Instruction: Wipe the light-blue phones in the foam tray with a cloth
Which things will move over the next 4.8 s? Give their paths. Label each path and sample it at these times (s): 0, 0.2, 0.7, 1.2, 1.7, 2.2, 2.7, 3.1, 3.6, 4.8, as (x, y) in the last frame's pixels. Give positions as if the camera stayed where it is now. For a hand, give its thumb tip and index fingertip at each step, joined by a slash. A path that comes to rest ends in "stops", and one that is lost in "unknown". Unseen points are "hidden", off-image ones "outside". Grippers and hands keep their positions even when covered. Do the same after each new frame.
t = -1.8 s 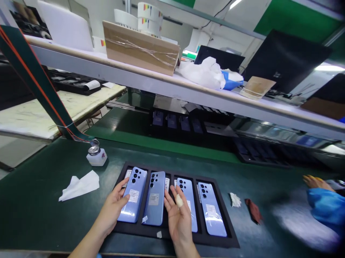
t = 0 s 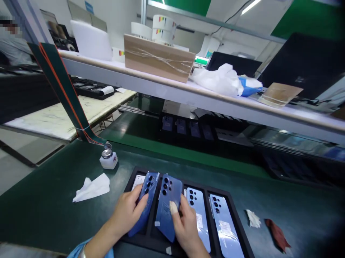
light-blue phone: (144, 202) (147, 199) (145, 200) (156, 219) (160, 222) (158, 192) (155, 183) (156, 184) (144, 180) (146, 180)
light-blue phone: (169, 206) (173, 211) (176, 212) (167, 219) (170, 223) (168, 193) (166, 183) (167, 183) (175, 187) (168, 184)
left hand: (146, 192)/(148, 189) (140, 210)/(144, 202) (138, 207)/(138, 198) (159, 202)/(160, 199) (163, 204)/(164, 202) (154, 191)/(158, 184) (150, 186)/(153, 179) (151, 185)/(156, 179) (142, 171)/(142, 168) (190, 207)/(182, 190)
right hand: (172, 202)/(170, 193) (176, 224)/(175, 219) (180, 219)/(177, 212) (174, 204)/(169, 193) (177, 206)/(172, 196) (167, 188)/(165, 186) (164, 191)/(162, 181) (166, 188)/(164, 182) (180, 183)/(180, 182) (227, 223)/(229, 213)

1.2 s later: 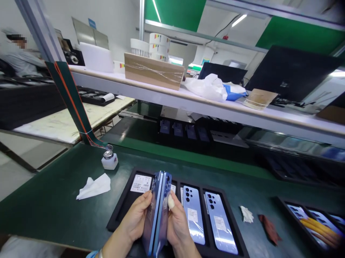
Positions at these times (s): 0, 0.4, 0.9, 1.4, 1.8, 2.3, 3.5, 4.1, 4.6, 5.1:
light-blue phone: (153, 211) (157, 214) (156, 189) (153, 181) (153, 181) (143, 180) stops
light-blue phone: (163, 212) (166, 215) (165, 190) (163, 181) (164, 181) (172, 186) (165, 184) stops
light-blue phone: (193, 214) (193, 214) (193, 214) (193, 214) (193, 214) (193, 214) (193, 214) (196, 215) (200, 214) (209, 213)
light-blue phone: (220, 222) (220, 222) (220, 222) (220, 222) (220, 222) (220, 222) (220, 222) (223, 218) (225, 216) (221, 211)
left hand: (156, 196)/(157, 194) (160, 198)/(160, 196) (152, 188)/(155, 182) (148, 183)/(151, 178) (149, 183)/(153, 177) (141, 171)/(141, 169) (185, 203)/(178, 188) (197, 205)/(186, 188) (192, 199)/(184, 186) (217, 220)/(198, 190)
right hand: (168, 197)/(165, 189) (171, 198)/(168, 191) (164, 185)/(161, 183) (161, 188)/(159, 179) (163, 185)/(161, 180) (176, 181)/(177, 181) (221, 219)/(223, 210) (247, 222)/(238, 213) (242, 227)/(233, 209) (227, 232)/(225, 209)

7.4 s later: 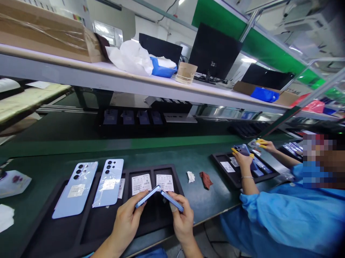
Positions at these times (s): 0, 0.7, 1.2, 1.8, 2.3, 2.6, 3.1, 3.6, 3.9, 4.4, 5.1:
light-blue phone: (148, 196) (142, 209) (141, 211) (141, 187) (141, 183) (141, 181) (140, 179) (142, 173) stops
light-blue phone: (171, 200) (153, 208) (152, 208) (151, 183) (151, 181) (152, 181) (162, 184) (167, 185) stops
left hand: (144, 202)/(145, 193) (143, 195)/(146, 185) (143, 197)/(145, 186) (138, 181)/(142, 178) unknown
right hand: (173, 203)/(173, 197) (157, 193)/(153, 185) (155, 194)/(152, 188) (150, 181)/(150, 179) (149, 185)/(150, 179) (149, 184)/(149, 180) (168, 181)/(165, 177) (173, 186)/(167, 182) (173, 191)/(169, 189) (173, 193)/(169, 190) (170, 186)/(167, 185)

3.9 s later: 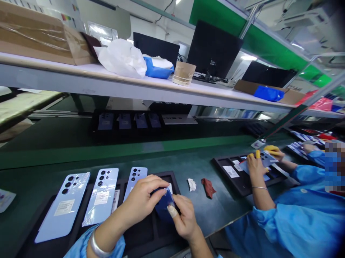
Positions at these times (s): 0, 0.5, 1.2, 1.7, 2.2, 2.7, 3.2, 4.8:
light-blue phone: (136, 184) (136, 184) (136, 184) (136, 184) (135, 190) stops
light-blue phone: (165, 204) (166, 205) (166, 205) (166, 202) (166, 197) (165, 195) (160, 189) (160, 188)
left hand: (165, 190)/(171, 187) (159, 193)/(166, 197) (157, 191)/(163, 193) (156, 195)/(162, 197) (132, 201)/(129, 182) (127, 230)/(134, 200) (135, 251)/(144, 233) outside/(142, 230)
right hand: (171, 207)/(167, 204) (171, 209)/(167, 204) (169, 199)/(165, 197) (169, 195)/(166, 193) (170, 191)/(168, 188) (169, 189)/(169, 184) (164, 185)/(164, 179) outside

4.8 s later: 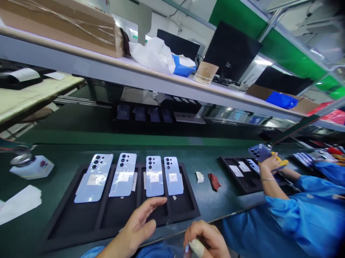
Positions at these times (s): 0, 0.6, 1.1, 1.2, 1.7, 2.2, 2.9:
clear protective film: (187, 249) (146, 244) (148, 241) (148, 241) (152, 224) (152, 222) (152, 221)
left hand: (157, 225)/(163, 203) (137, 250)/(146, 245) (135, 246)/(143, 242) (136, 244)/(145, 241) (148, 209)/(155, 213) (143, 214)/(154, 207) (145, 208)/(155, 204)
right hand: (189, 239)/(184, 246) (152, 204)/(145, 200) (149, 199)/(148, 199) (151, 198)/(147, 198) (159, 182)/(158, 182) (169, 147)/(169, 143) (165, 156)/(166, 159)

